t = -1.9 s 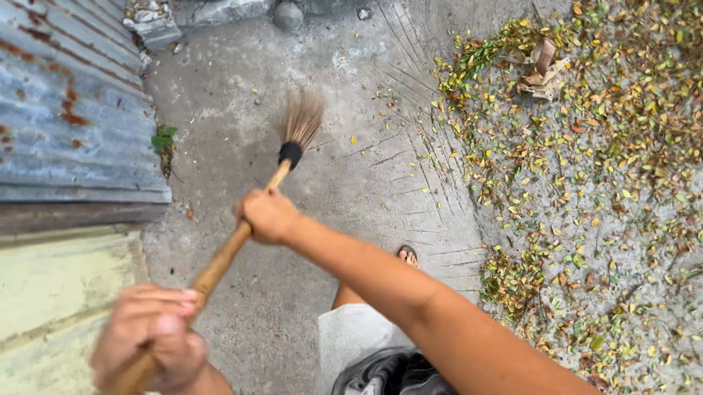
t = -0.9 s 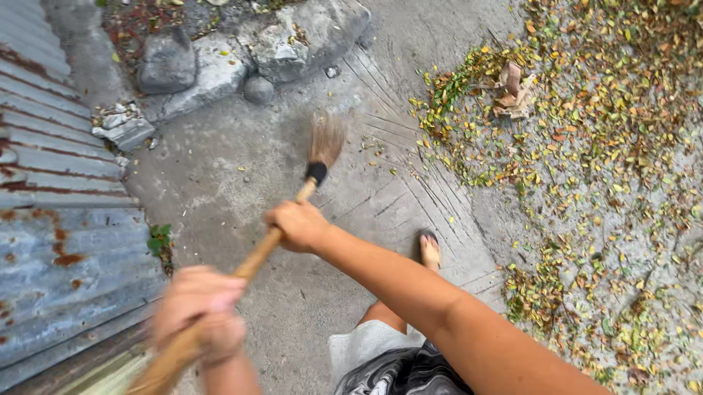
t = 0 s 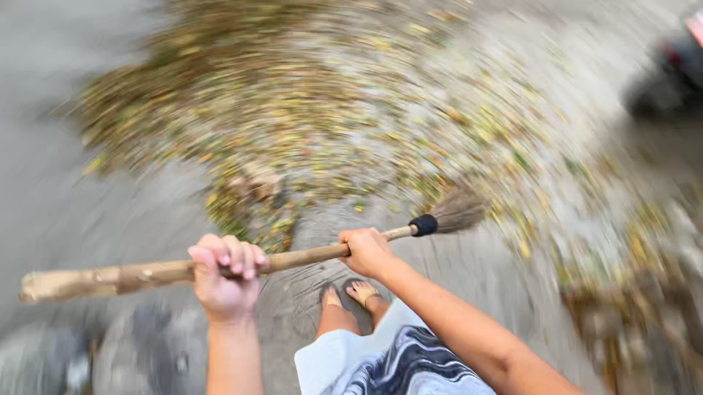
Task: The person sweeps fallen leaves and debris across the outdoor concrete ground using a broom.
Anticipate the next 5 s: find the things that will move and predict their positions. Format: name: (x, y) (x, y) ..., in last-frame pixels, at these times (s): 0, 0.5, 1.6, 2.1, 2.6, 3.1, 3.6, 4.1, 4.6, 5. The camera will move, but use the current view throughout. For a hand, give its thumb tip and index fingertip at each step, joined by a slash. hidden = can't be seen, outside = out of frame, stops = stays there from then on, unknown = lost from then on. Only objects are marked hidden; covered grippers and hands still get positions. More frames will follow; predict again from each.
stick broom with wooden handle: (319, 255) (400, 291) (529, 194) (607, 146) (643, 129) outside outside outside outside outside
left hand: (203, 251)/(229, 266) (389, 218)/(384, 236) (576, 150)/(569, 163) (655, 56)/(632, 83) outside/(690, 75) outside outside outside outside outside
right hand: (340, 256)/(347, 249) (398, 310)/(412, 305) (510, 222)/(517, 216) (566, 171)/(577, 166) (603, 162)/(615, 158) (659, 149)/(671, 141) (700, 141)/outside (702, 122)/outside (671, 117)/(679, 113) (675, 110)/(683, 105)

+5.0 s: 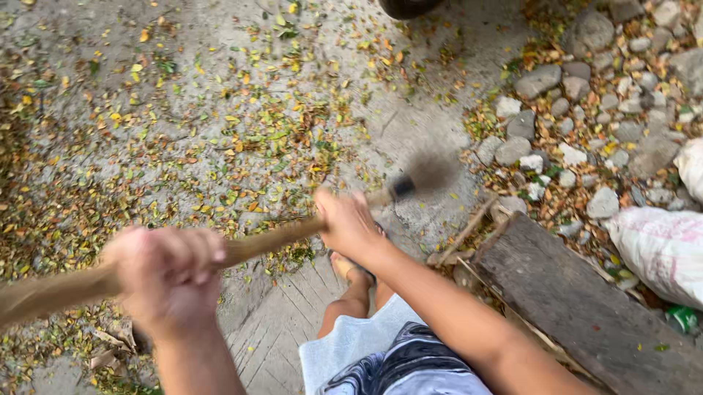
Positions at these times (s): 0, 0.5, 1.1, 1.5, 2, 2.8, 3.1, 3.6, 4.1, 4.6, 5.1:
stick broom with wooden handle: (291, 233) (221, 217) (348, 104) (403, 51) (356, 65) (249, 53) (195, 75) (370, 144) (545, 165) (392, 56) (517, 182)
left hand: (153, 238)/(173, 271) (112, 290)/(138, 304) (331, 72)/(338, 95) outside/(367, 23) outside/(293, 24) (197, 8)/(203, 25) (132, 103)/(162, 109) (438, 166)/(434, 155) (638, 58)/(623, 77) (420, 73)/(422, 65) (621, 149)/(601, 149)
right hand: (320, 212)/(321, 207) (257, 185)/(253, 179) (357, 116)/(357, 109) (424, 71)/(425, 63) (385, 87)/(381, 79) (281, 70)/(279, 63) (214, 79)/(211, 62) (351, 156)/(335, 147) (538, 201)/(516, 197) (377, 57)/(372, 55) (483, 209)/(468, 205)

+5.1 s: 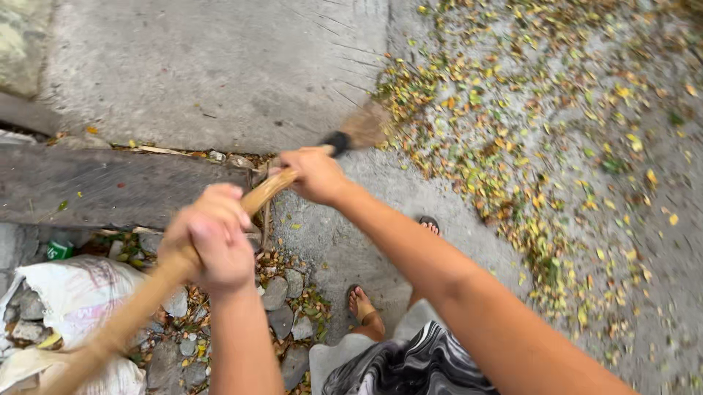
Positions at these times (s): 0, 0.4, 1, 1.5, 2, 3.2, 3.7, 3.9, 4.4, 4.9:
stick broom with wooden handle: (266, 191) (406, 202) (382, 94) (402, 143) (308, 56) (426, 61) outside outside outside outside
left hand: (210, 218)/(223, 223) (401, 175)/(408, 181) (434, 43)/(421, 65) (373, 96)/(384, 111) (310, 15)/(313, 31) outside/(413, 7) outside outside outside outside
right hand: (274, 175)/(288, 172) (421, 212)/(422, 208) (364, 122)/(370, 118) (423, 169)/(424, 165) (292, 76)/(306, 80) (435, 100)/(436, 102) outside outside outside outside

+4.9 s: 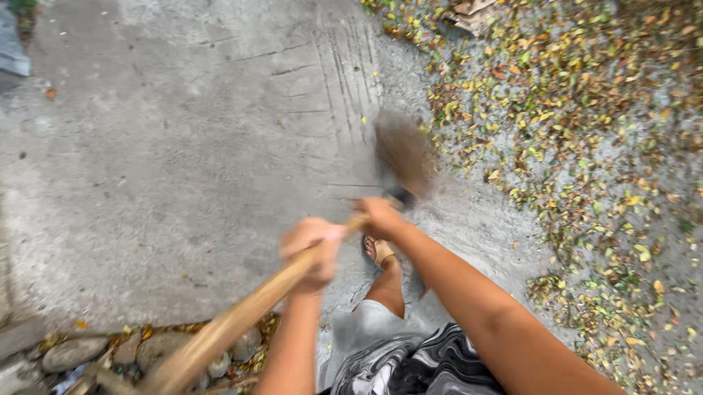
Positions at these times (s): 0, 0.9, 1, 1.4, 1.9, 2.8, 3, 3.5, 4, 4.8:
stick broom with wooden handle: (343, 230) (331, 167) (352, 158) (352, 64) (452, 83) (415, 56) outside outside outside outside
left hand: (332, 231)/(333, 236) (289, 158)/(299, 162) (296, 145)/(305, 150) (377, 31)/(364, 49) (435, 33)/(443, 44) (365, 0)/(370, 6) outside outside outside outside
right hand: (356, 223)/(353, 210) (341, 172)/(336, 167) (368, 164)/(365, 160) (340, 87)/(343, 77) (475, 110)/(475, 105) (434, 84)/(435, 78) (396, 8)/outside outside outside outside

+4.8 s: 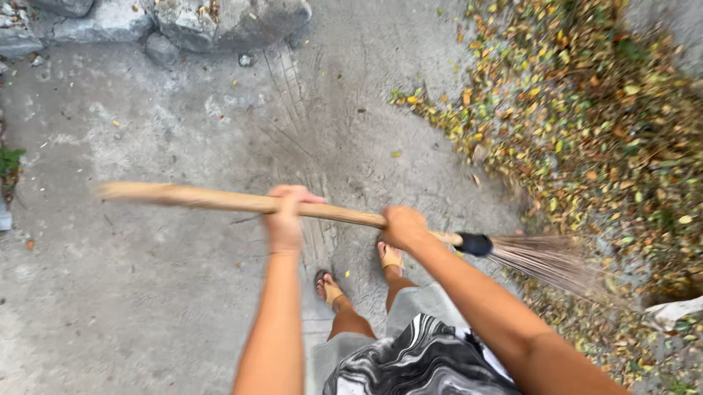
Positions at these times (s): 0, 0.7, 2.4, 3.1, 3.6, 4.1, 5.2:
stick broom with wooden handle: (357, 217) (385, 228) (340, 387) outside (298, 384) (371, 298) (407, 208)
left hand: (294, 195)/(302, 201) (373, 211)/(377, 218) outside outside outside (373, 332)/(375, 337) (362, 165)/(365, 173)
right hand: (383, 230)/(382, 223) (408, 225)/(410, 216) (361, 343)/(359, 344) outside (337, 357)/(338, 351) (381, 279)/(385, 272) (424, 227)/(423, 220)

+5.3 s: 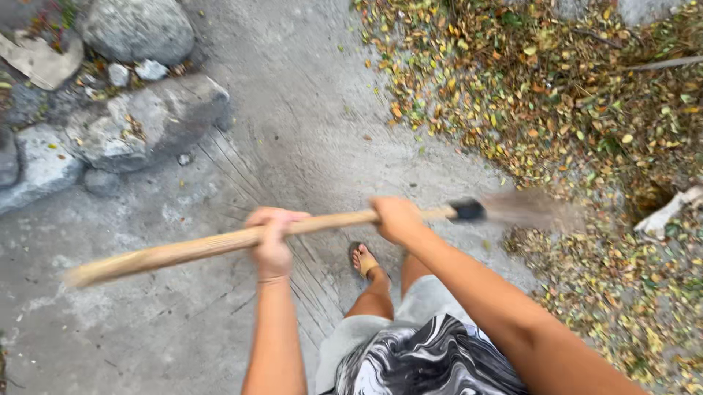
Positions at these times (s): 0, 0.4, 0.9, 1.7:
stick broom with wooden handle: (346, 219) (253, 163) (492, 161) (430, 183)
left hand: (281, 220)/(288, 224) (229, 182)/(232, 189) (475, 132)/(481, 136) (424, 157)/(420, 168)
right hand: (376, 226)/(376, 218) (263, 155)/(258, 149) (502, 180)/(500, 174) (432, 194)/(426, 190)

